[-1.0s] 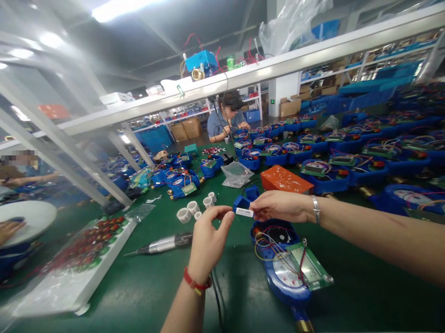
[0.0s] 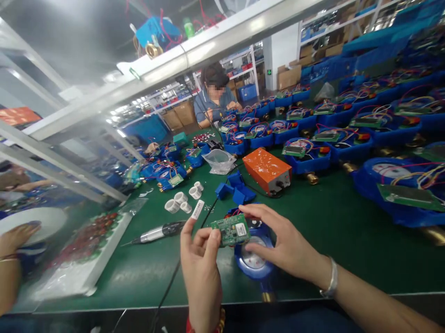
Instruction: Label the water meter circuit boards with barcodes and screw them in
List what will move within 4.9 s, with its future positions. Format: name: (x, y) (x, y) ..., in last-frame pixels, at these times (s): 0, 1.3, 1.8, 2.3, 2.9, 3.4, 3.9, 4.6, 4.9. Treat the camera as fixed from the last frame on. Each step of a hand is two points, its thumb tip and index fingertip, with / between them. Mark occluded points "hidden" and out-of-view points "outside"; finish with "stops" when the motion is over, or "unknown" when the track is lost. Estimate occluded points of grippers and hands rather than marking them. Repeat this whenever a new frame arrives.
white barcode label: (197, 210) (233, 226) (233, 229) (210, 229) (211, 245) (194, 231) (201, 215) (184, 237) (179, 270)
blue water meter: (254, 250) (248, 251) (248, 251) (248, 251) (243, 241) (249, 234) (254, 242) (233, 247) (222, 241)
green circuit board with display: (230, 230) (239, 214) (236, 214) (235, 216) (245, 277) (245, 277) hidden hidden hidden
left hand: (214, 227)/(195, 216) (226, 244)/(227, 234) (226, 247)/(227, 234) (226, 255)/(208, 238) (259, 270)/(211, 253) (235, 263)/(198, 238) (232, 237)/(204, 219) (215, 257)/(190, 238) (168, 277)/(174, 274)
right hand: (247, 248)/(239, 212) (241, 231)/(256, 218) (241, 229)/(256, 217) (240, 227)/(255, 217) (281, 247)/(280, 215) (264, 214)/(254, 205) (273, 277)/(257, 216) (241, 248)/(236, 224) (224, 231)/(224, 224)

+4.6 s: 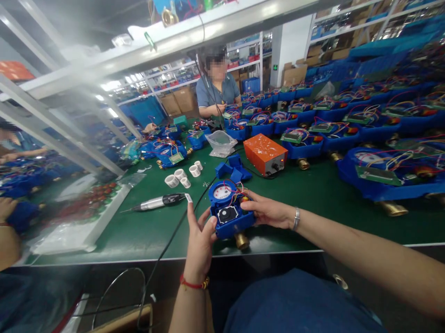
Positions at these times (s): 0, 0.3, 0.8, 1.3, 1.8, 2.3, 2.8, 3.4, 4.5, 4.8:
white barcode label: (188, 198) (188, 214) (206, 204) (207, 203) (208, 204) (208, 204) (216, 206) hidden hidden hidden
blue water meter: (231, 208) (221, 203) (209, 201) (210, 200) (210, 202) (210, 202) (215, 202) (255, 212) (260, 211) (259, 212)
green circuit board with display: hidden hidden hidden hidden hidden hidden hidden hidden (206, 192) (222, 174)
left hand: (215, 213)/(192, 201) (179, 216)/(182, 217) (199, 205)/(201, 207) (200, 205)/(202, 206) (202, 204)/(201, 207) (202, 203)/(202, 207) (194, 210)/(179, 206) (245, 230)/(231, 199) (206, 198)/(199, 192) (222, 171)/(224, 170)
right hand: (239, 205)/(234, 193) (225, 193)/(224, 191) (214, 188)/(212, 189) (216, 188)/(212, 188) (216, 189)/(213, 189) (216, 189)/(214, 189) (222, 191)/(220, 190) (258, 189)/(256, 177) (261, 186)/(256, 180) (238, 179)/(232, 168)

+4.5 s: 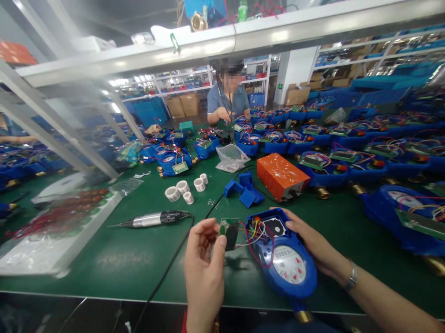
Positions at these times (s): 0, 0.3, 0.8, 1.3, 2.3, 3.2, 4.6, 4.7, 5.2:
green circuit board with display: (230, 234) (261, 214) (283, 192) (280, 194) (248, 212) (249, 215) (281, 202) stops
blue plastic board holder: (251, 196) hidden hidden hidden (255, 195) (260, 182) (269, 188) stops
left hand: (224, 236)/(213, 224) (251, 206)/(252, 204) (277, 209)/(272, 207) (269, 206)/(267, 206) (250, 225)/(239, 231) (241, 224)/(228, 221) (255, 212)/(250, 212) (255, 212)/(251, 212) (256, 212)/(251, 223)
right hand: (285, 220)/(274, 208) (270, 218)/(258, 199) (271, 195)/(272, 206) (267, 191)/(270, 205) (251, 189)/(253, 181) (262, 169)/(259, 168) (281, 193)/(266, 183) (280, 194)/(265, 184) (269, 204)/(266, 186)

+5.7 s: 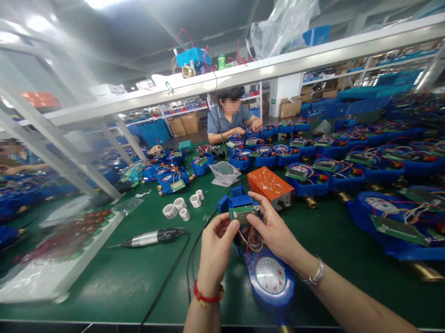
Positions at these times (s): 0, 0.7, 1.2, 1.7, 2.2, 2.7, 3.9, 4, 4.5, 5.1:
blue water meter: (268, 265) (268, 265) (268, 265) (268, 265) (253, 262) (251, 265) (247, 260) (247, 261) (252, 273) (252, 273)
green circuit board with display: (245, 214) (242, 217) (249, 217) (216, 267) stops
blue plastic board holder: (242, 203) (239, 208) (247, 208) (209, 249) stops
silver and black electric screwdriver: (149, 239) (149, 239) (149, 239) (155, 237) (94, 236) (87, 239) (166, 207) (165, 208) (106, 247) (62, 294)
left hand: (240, 220)/(238, 214) (244, 224)/(239, 220) (205, 247)/(203, 238) (142, 248)/(155, 229) (119, 246)/(84, 228) (115, 219)/(102, 220) (178, 200)/(170, 197) (178, 201)/(170, 199) (106, 237)/(102, 237) (57, 292)/(45, 275)
right hand: (247, 213)/(248, 193) (247, 220)/(251, 212) (250, 216)/(254, 209) (245, 217)/(248, 211) (241, 228)/(236, 229) (239, 234)/(238, 234) (232, 232)/(233, 231) (232, 232)/(232, 230) (216, 235)/(215, 226) (204, 254)/(210, 249)

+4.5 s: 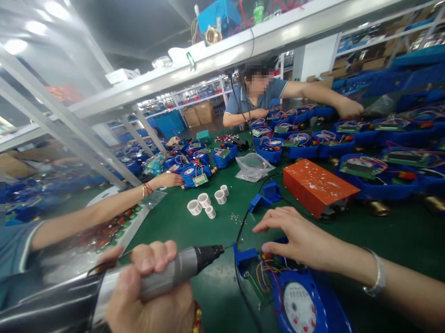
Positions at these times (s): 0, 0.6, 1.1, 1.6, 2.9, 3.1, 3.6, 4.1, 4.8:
green circuit board with display: (259, 282) (259, 282) (259, 282) (259, 282) (259, 282) (253, 273) (247, 251) (266, 235) (294, 223)
blue plastic board holder: (245, 256) (245, 256) (245, 256) (245, 256) (247, 241) (251, 243) (245, 230) (256, 216) (276, 206)
silver and black electric screwdriver: (132, 285) outside outside outside (191, 246) stops
left hand: (133, 261)/(127, 262) outside unknown
right hand: (261, 250)/(256, 235) (250, 278)/(257, 271) (245, 284)/(249, 282) (243, 292)/(247, 286) (254, 236)/(256, 240) (257, 238)/(258, 241) (252, 233)/(245, 233) (267, 220)/(254, 217) (280, 235)/(280, 226)

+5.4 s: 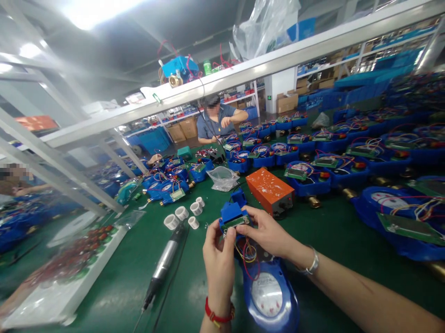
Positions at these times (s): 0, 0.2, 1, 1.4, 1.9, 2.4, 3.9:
green circuit board with display: (236, 225) (246, 220) (239, 221) (227, 228) (227, 224) (247, 209) (276, 192)
blue plastic board holder: (232, 213) (234, 213) (244, 208) (239, 217) (241, 213) (243, 212) (245, 210)
silver and black electric screwdriver: (165, 260) (165, 260) (165, 260) (169, 252) (60, 274) (169, 225) (177, 251)
left hand: (234, 226)/(231, 220) (235, 224)/(232, 219) (211, 244)/(209, 231) (170, 262)/(172, 247) (99, 258)/(83, 234) (174, 237)/(160, 220) (157, 238)/(136, 229)
right hand: (234, 226)/(235, 224) (238, 223)/(236, 222) (244, 223)/(243, 223) (244, 223)/(247, 203) (250, 223)/(251, 225) (256, 228)/(256, 242) (247, 222)/(250, 236)

